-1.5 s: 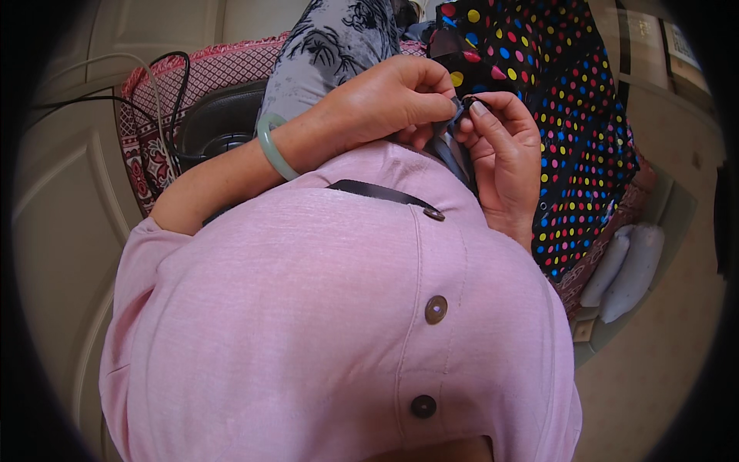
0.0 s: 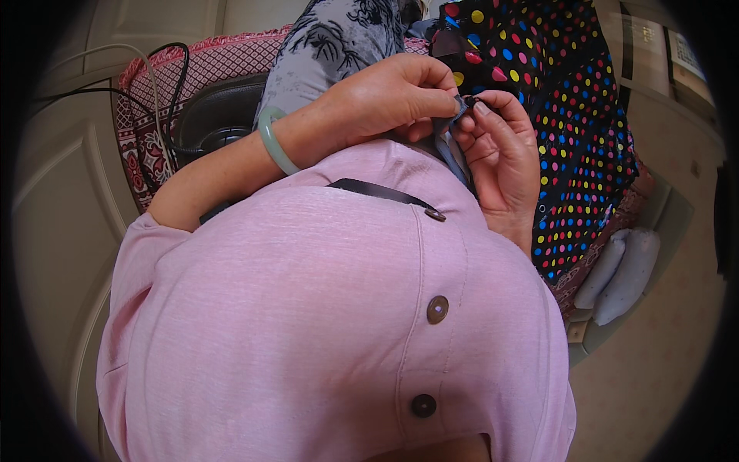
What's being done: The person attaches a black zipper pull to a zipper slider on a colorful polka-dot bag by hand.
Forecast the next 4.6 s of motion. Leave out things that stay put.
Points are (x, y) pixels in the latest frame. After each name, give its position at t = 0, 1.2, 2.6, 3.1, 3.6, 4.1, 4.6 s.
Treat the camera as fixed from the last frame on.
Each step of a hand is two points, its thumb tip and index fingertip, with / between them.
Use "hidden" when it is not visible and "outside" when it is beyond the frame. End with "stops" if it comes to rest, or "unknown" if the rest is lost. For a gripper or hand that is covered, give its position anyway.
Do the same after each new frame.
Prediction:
black polka-dot bag: (554, 102) (561, 102) (555, 103) (558, 104) (560, 106) (573, 113) (581, 145)
small black zipper slider: (469, 102) (472, 109) (469, 109) (471, 110) (468, 108) (471, 98) (484, 106)
right hand: (482, 105)/(481, 95) (484, 110)/(486, 101) (480, 109)/(482, 100) (481, 108)/(484, 98) (478, 106)/(480, 99) (481, 101)/(482, 96) (495, 108)/(492, 107)

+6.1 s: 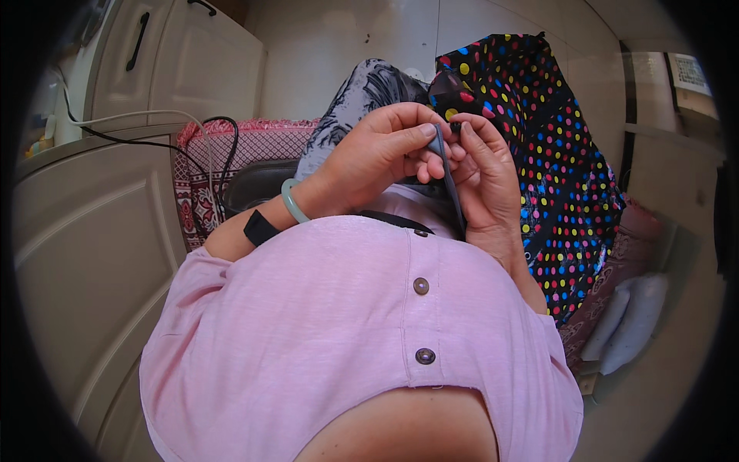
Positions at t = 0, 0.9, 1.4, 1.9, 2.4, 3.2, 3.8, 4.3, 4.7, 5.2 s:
black polka-dot bag: (548, 150) (541, 171) (538, 181) (533, 184) (534, 187) (530, 193) (531, 195) (537, 198) stops
small black zipper slider: (456, 127) (468, 160) (465, 170) (460, 177) (456, 181) (453, 187) (464, 182) (461, 181) (458, 184) (457, 188)
left hand: (434, 122)/(447, 132) (456, 176)/(452, 173) (454, 188)/(451, 182) (452, 191)/(447, 183) (452, 192)/(445, 190) (449, 193)/(444, 192) (447, 183)/(445, 184) (448, 188)/(444, 186) (450, 191)/(445, 188) (451, 195)/(444, 191)
right hand: (468, 125)/(457, 116) (481, 158)/(478, 146) (478, 167)/(480, 157) (471, 171)/(473, 162) (466, 180)/(468, 174) (459, 188)/(462, 185) (474, 184)/(475, 177) (474, 181)/(472, 177) (470, 183)/(471, 178) (468, 187)/(471, 180)

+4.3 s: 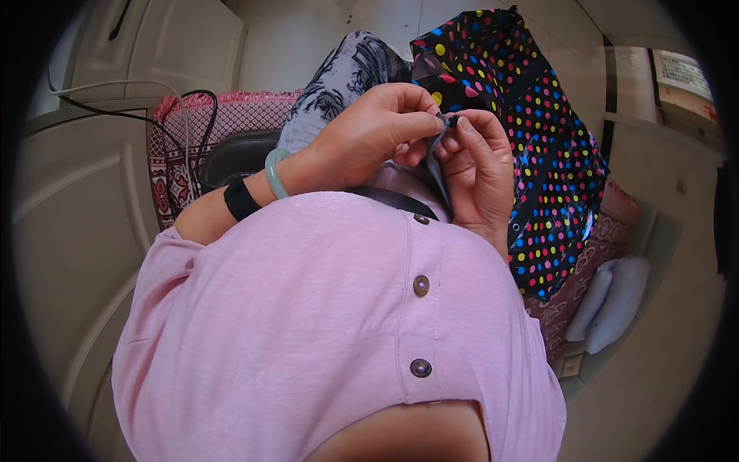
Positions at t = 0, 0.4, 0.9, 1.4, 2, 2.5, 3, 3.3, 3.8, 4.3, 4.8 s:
black polka-dot bag: (533, 129) (534, 133) (533, 135) (532, 137) (532, 136) (538, 139) (539, 156) (539, 156) (535, 165) (534, 158) (529, 153)
small black zipper slider: (454, 120) (451, 123) (450, 127) (448, 128) (443, 129) (445, 135) (442, 145) (443, 146) (438, 148) (437, 147) (431, 151)
left hand: (442, 123)/(437, 123) (444, 128)/(438, 126) (446, 131)/(437, 130) (442, 131)/(436, 130) (442, 131)/(435, 132) (441, 139)/(441, 139) (442, 148)/(437, 148) (438, 146)/(437, 145) (428, 161)/(425, 156) (428, 159)/(423, 157) (425, 154)/(421, 152)
right hand: (467, 119)/(465, 116) (463, 121)/(463, 117) (461, 125)/(463, 119) (460, 126)/(462, 122) (452, 130)/(454, 127) (458, 134)/(457, 130) (449, 152)/(452, 147) (449, 154)/(453, 147) (443, 156)/(447, 147) (445, 148)/(447, 143) (440, 149)/(442, 145)

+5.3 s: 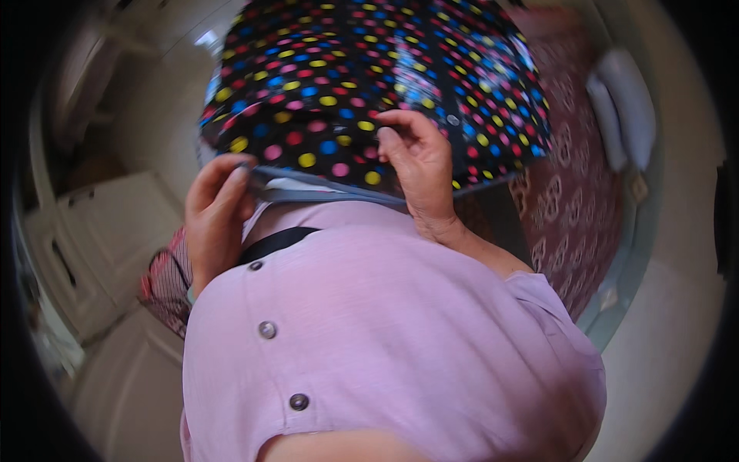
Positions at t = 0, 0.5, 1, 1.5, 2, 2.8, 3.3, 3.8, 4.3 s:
black polka-dot bag: (369, 87) (391, 120) (331, 68) (342, 63) (309, 77) (241, 89) (217, 115) (223, 113) (223, 112)
small black zipper slider: (430, 206) (484, 225) (480, 225) (476, 224) hidden hidden hidden hidden hidden
dark metal scissors: hidden hidden (466, 296) (466, 296) hidden hidden (304, 163) (280, 166) (267, 171)
left hand: (239, 172)/(245, 161) (207, 144)/(219, 137) (186, 96)/(199, 88) (215, 69)/(229, 68) (250, 129)/(266, 120) (248, 132)/(250, 124) (239, 163)/(247, 153) (244, 169)/(251, 162) (238, 172)/(243, 163)
right hand: (382, 136)/(382, 128) (480, 217)/(481, 216) (418, 242)/(420, 237) (408, 290)/(414, 287) (497, 268)/(510, 266) (495, 220)/(513, 214) (355, 229)/(357, 129) (344, 211)/(330, 127) (333, 202)/(323, 137)

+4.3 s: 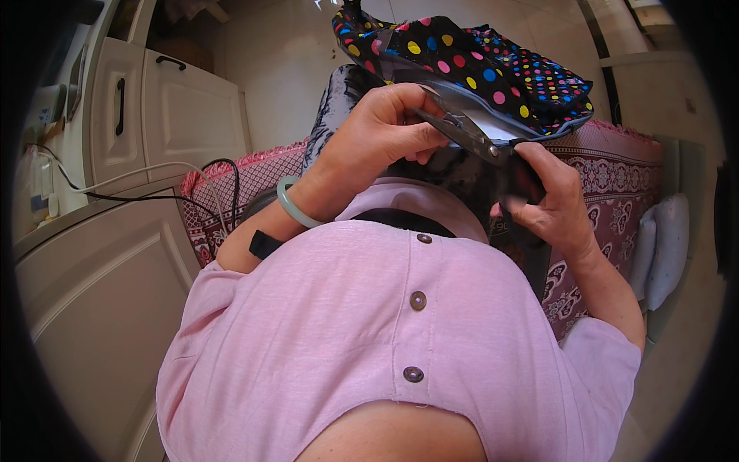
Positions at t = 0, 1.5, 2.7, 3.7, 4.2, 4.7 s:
black polka-dot bag: (471, 73) (479, 86) (489, 98) (453, 92) (448, 87) (430, 84)
small black zipper slider: hidden hidden hidden (472, 172) (467, 151) (452, 149)
dark metal scissors: (494, 152) (500, 281) hidden hidden hidden hidden
left hand: (448, 129)/(449, 124) (432, 115)/(439, 113) (420, 116)/(428, 110) (437, 143)/(438, 142) (432, 139)/(434, 140) (423, 139)/(428, 141)
right hand: (494, 207)/(517, 154) (499, 275)/(507, 269) (529, 249)/(528, 251) (498, 158)/(483, 164) (479, 156)/(456, 140) (459, 154)/(457, 149)

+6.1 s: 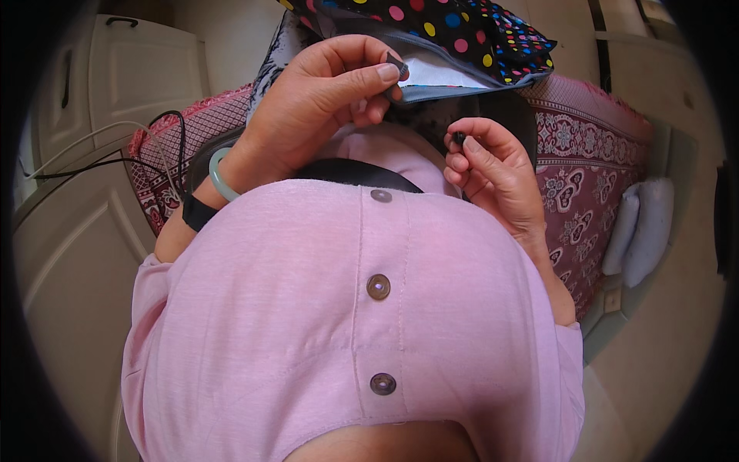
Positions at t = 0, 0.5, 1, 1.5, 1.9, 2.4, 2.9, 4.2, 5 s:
black polka-dot bag: (439, 32) (436, 30) (420, 11) (415, 9) (405, 7) (391, 5) (386, 6) stops
small black zipper slider: (458, 139) (452, 142) (439, 105) (444, 94) (439, 85) (428, 69) (421, 69) stops
left hand: (393, 69)/(400, 66) (393, 67)/(400, 67) (402, 77)/(406, 79) (407, 78)/(411, 80) (402, 74)/(409, 76) (404, 74)/(404, 76) (403, 74)/(403, 75) (407, 84)/(408, 84) (413, 81)/(407, 86)
right hand: (471, 138)/(457, 127) (461, 145)/(447, 133) (456, 104)/(450, 99) (457, 89)/(439, 69) (455, 78)/(445, 69) (443, 61)/(437, 57) (435, 60)/(433, 59) (439, 63)/(437, 66) (434, 66)/(435, 69)

